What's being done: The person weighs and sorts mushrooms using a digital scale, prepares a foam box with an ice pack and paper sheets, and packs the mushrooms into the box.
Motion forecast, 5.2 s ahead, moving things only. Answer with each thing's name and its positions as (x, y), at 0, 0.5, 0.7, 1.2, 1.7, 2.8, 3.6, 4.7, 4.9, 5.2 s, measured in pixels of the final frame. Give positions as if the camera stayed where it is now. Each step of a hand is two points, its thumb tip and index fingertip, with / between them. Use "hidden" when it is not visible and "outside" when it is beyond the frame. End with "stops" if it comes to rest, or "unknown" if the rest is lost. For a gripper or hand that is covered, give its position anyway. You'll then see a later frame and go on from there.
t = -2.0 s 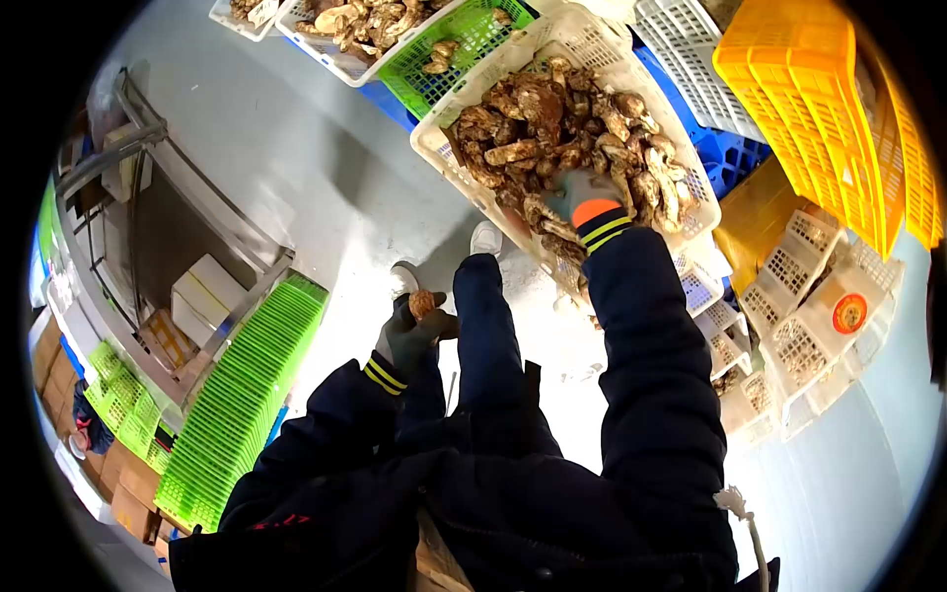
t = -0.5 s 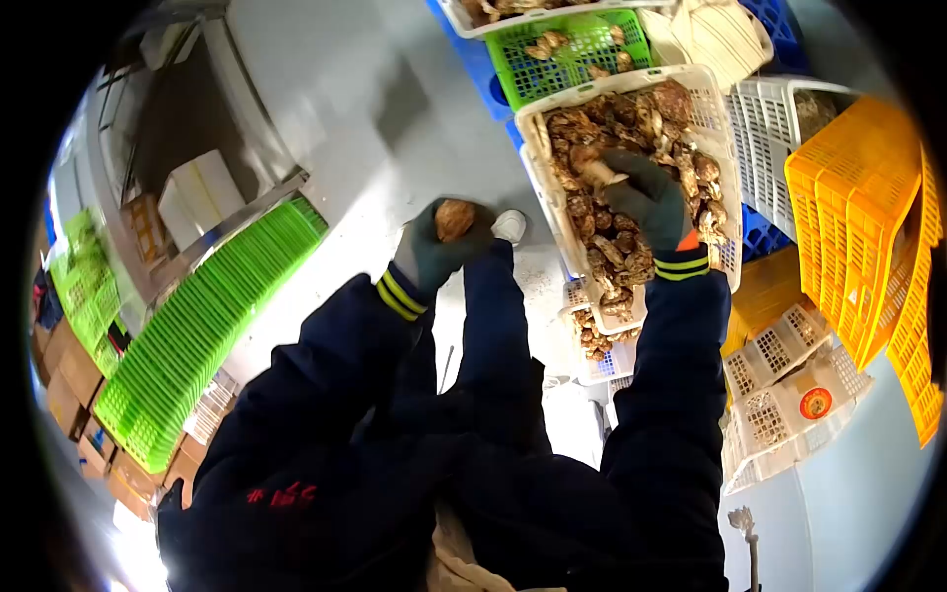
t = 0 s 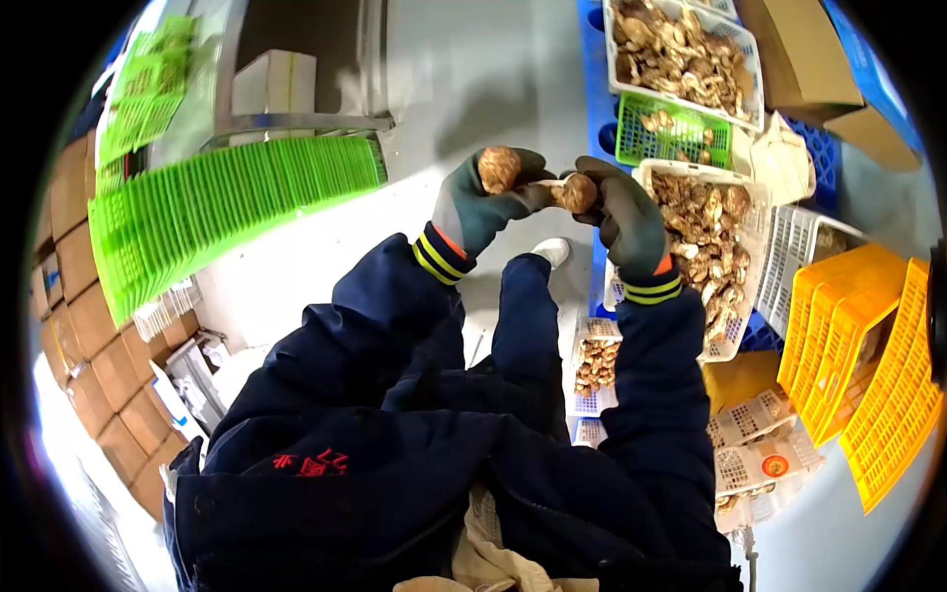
thick brown mushroom: (499, 169) (218, 341) (186, 409) (177, 399) (157, 345) (150, 282) (138, 271) (143, 265) (133, 275) (129, 277)
thin-stemmed brown mushroom: (573, 191) (242, 339) (191, 395) (173, 383) (150, 330) (171, 251) hidden hidden hidden hidden
left hand: (536, 197)/(536, 168) (216, 352)/(239, 328) (182, 414)/(189, 398) (173, 400)/(174, 387) (154, 340)/(156, 333) (147, 282)/(153, 276) (134, 272)/(139, 265) (140, 278)/(144, 272) (131, 278)/(136, 271) (128, 285)/(129, 274)
right hand: (603, 191)/(584, 165) (242, 330)/(237, 310) (188, 379)/(189, 370) (172, 387)/(170, 378) (151, 338)/(155, 335) (168, 250)/(173, 251) (141, 275)/(142, 274) (141, 265)/(142, 264) (133, 276)/(131, 272) (132, 277)/(129, 272)

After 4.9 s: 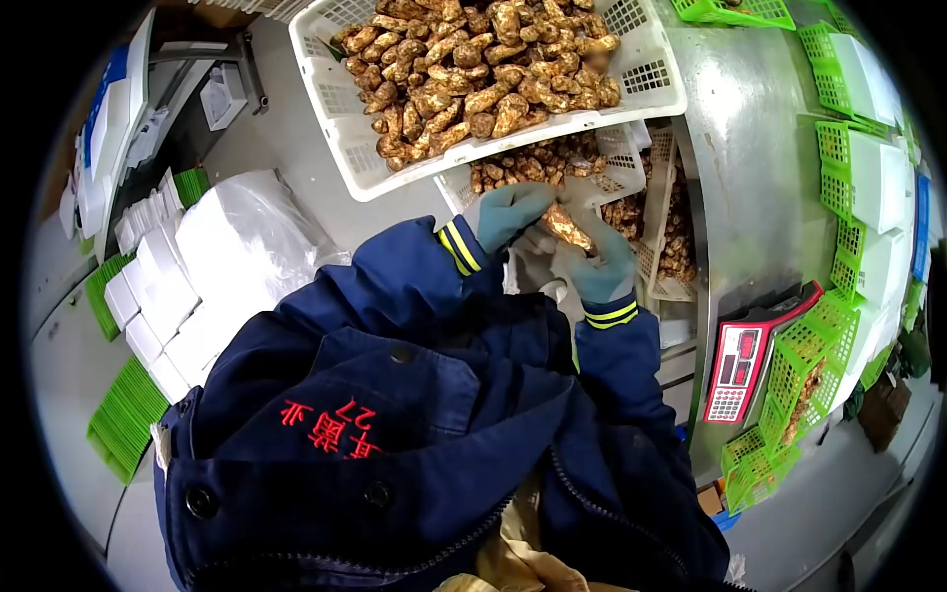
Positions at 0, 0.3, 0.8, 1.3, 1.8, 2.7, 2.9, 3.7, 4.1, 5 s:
thick brown mushroom: (567, 228) (566, 219) (560, 228) (513, 19) hidden hidden hidden hidden hidden hidden
thin-stemmed brown mushroom: hidden hidden hidden (611, 241) (834, 426) hidden hidden hidden hidden hidden
green basket of large mushrooms: (800, 377) (800, 377) (800, 377) (800, 377) (800, 377) (800, 377) (800, 377) (801, 381) (787, 466) (623, 578)
left hand: (547, 198)/(562, 202) (536, 218)/(567, 183) (546, 205)/(556, 206) (529, 67)/(533, 53) (672, 246)/(668, 246) (793, 370)/(788, 349) (810, 357)/(804, 335) (815, 350)/(806, 325) (798, 439)/(804, 426) (643, 588)/(646, 581)
right hand: (571, 241)/(579, 217) (563, 233)/(583, 200) (550, 241)/(567, 212) (616, 259)/(597, 266) (816, 421)/(816, 395) (708, 443)/(702, 428) (711, 446)/(708, 431) (756, 451)/(746, 439) (666, 520)/(663, 506) outside

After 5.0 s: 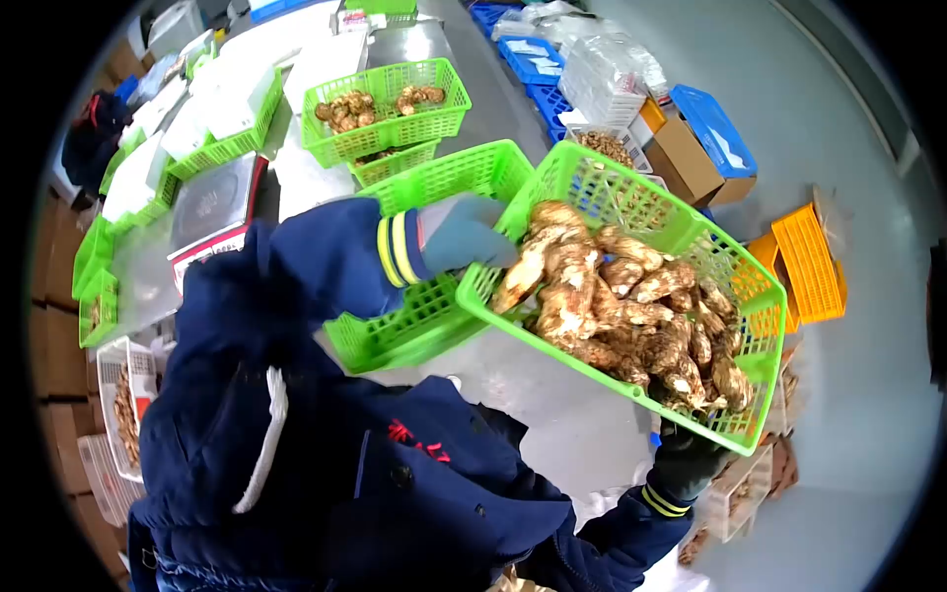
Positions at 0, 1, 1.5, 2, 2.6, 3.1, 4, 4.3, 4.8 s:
green basket of large mushrooms: (629, 296) (591, 112) (540, 23) outside outside outside outside stops
white foam box: (326, 68) (326, 68) (326, 68) (321, 68) (323, 49) outside outside stops
left hand: (509, 260)/(515, 253) (557, 80)/(554, 77) (451, 10)/(427, 12) (355, 62)/(330, 68) (367, 48)/(350, 48) outside outside outside/(496, 2) (501, 26)/(501, 30)
right hand: (718, 444)/(733, 412) (637, 159)/(628, 158) (585, 41)/(577, 42) outside outside/(414, 6) outside outside (498, 10)/(497, 11) (528, 51)/(526, 57)

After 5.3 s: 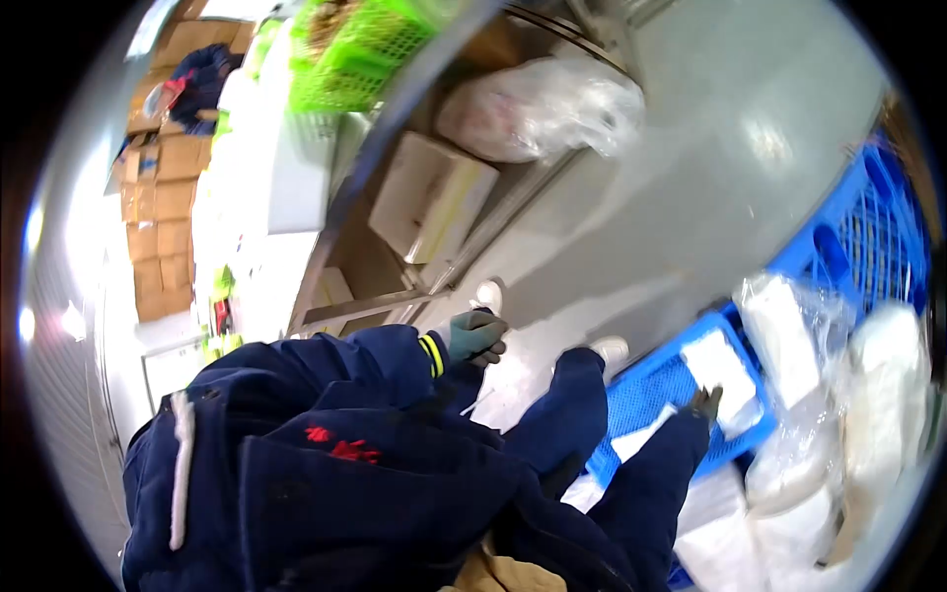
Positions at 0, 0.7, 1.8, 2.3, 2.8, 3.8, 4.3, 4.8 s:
white foam box: (293, 175) (342, 179) (317, 183) (299, 176) (303, 181) (260, 165) stops
white ice pack with green print: (716, 370) (221, 159) (255, 188) (249, 166) stops
red and blue striped plastic tissue package: (244, 232) (244, 232) (244, 232) (244, 232) (244, 232) (244, 232) (226, 245) (186, 281)
left hand: (502, 326)/(508, 334) (248, 199)/(248, 196) (246, 193)/(242, 180) (239, 180)/(242, 182) (244, 181)/(247, 180) (201, 217)/(220, 207) (223, 277)/(223, 284) (183, 284)/(183, 276)
right hand: (722, 391)/(716, 386) (221, 177)/(224, 157) (261, 181)/(259, 165) (248, 119)/(256, 113) (258, 110)/(267, 99) (191, 210)/(205, 198) (226, 212)/(225, 208) (186, 274)/(180, 260)

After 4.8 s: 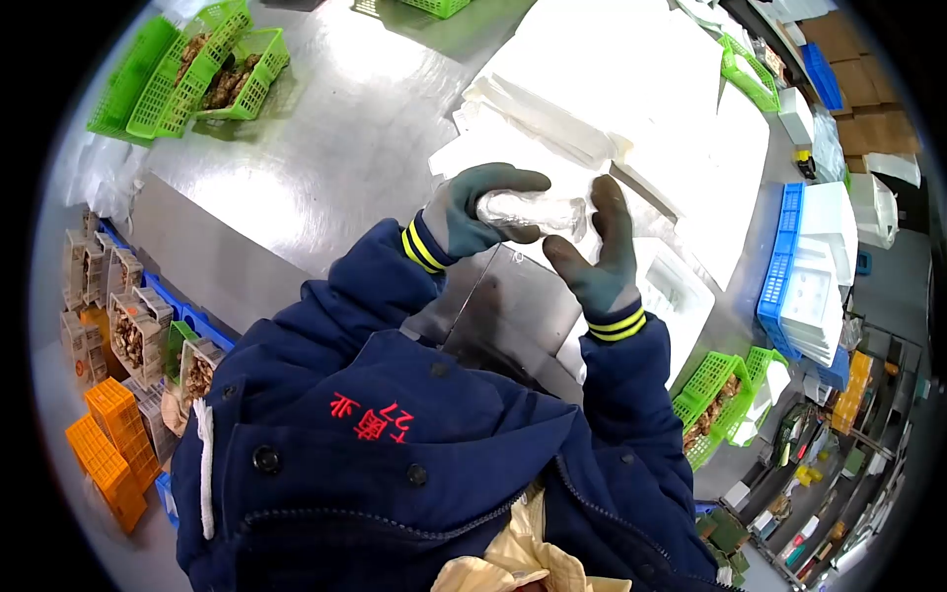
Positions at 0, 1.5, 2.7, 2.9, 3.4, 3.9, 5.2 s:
red and blue striped plastic tissue package: (533, 213) (524, 340) (535, 338) (536, 342) (547, 327) (503, 292) (615, 229)
left hand: (536, 237)/(543, 186) (531, 290)/(534, 285) (557, 289)/(551, 282) (543, 307)/(551, 289) (543, 297)/(571, 271) (514, 213)/(528, 209) (435, 178)/(445, 173)
right hand: (558, 238)/(594, 193) (565, 288)/(561, 281) (575, 310)/(570, 295) (569, 306)/(568, 296) (593, 275)/(573, 274) (569, 289)/(570, 272) (666, 296)/(671, 283)

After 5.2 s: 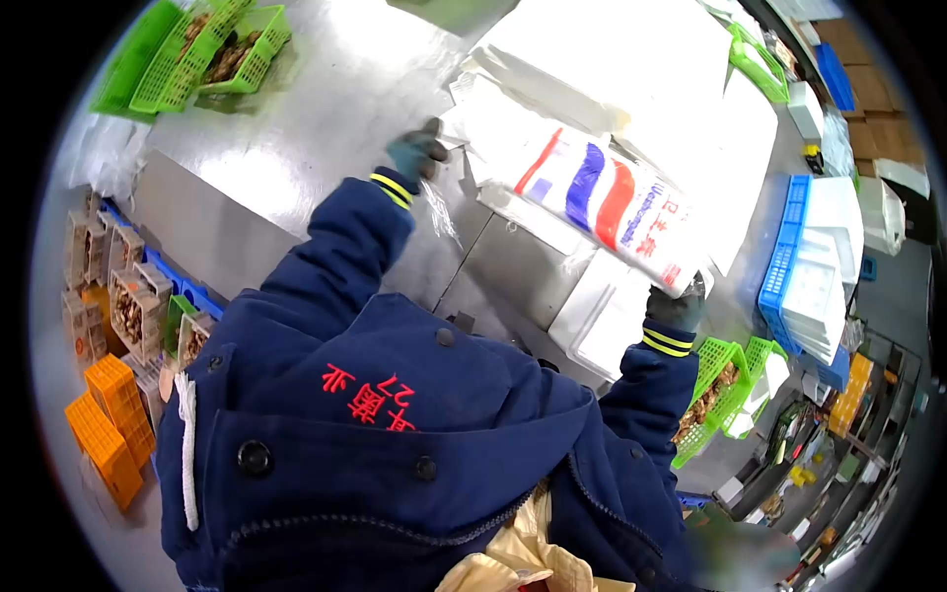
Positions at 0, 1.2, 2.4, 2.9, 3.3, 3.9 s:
red and blue striped plastic tissue package: (610, 200) (393, 388) hidden hidden hidden hidden
left hand: (428, 145)/(438, 140) (387, 387)/(379, 369) (417, 392)/(411, 379) (473, 351)/(477, 323) (365, 213)/(382, 205) (495, 220)/(512, 211)
right hand: (661, 270)/(666, 256) (409, 414)/(396, 372) (445, 356)/(442, 351) (458, 350)/(438, 321) (457, 326)/(436, 306) (538, 156)/(541, 155)

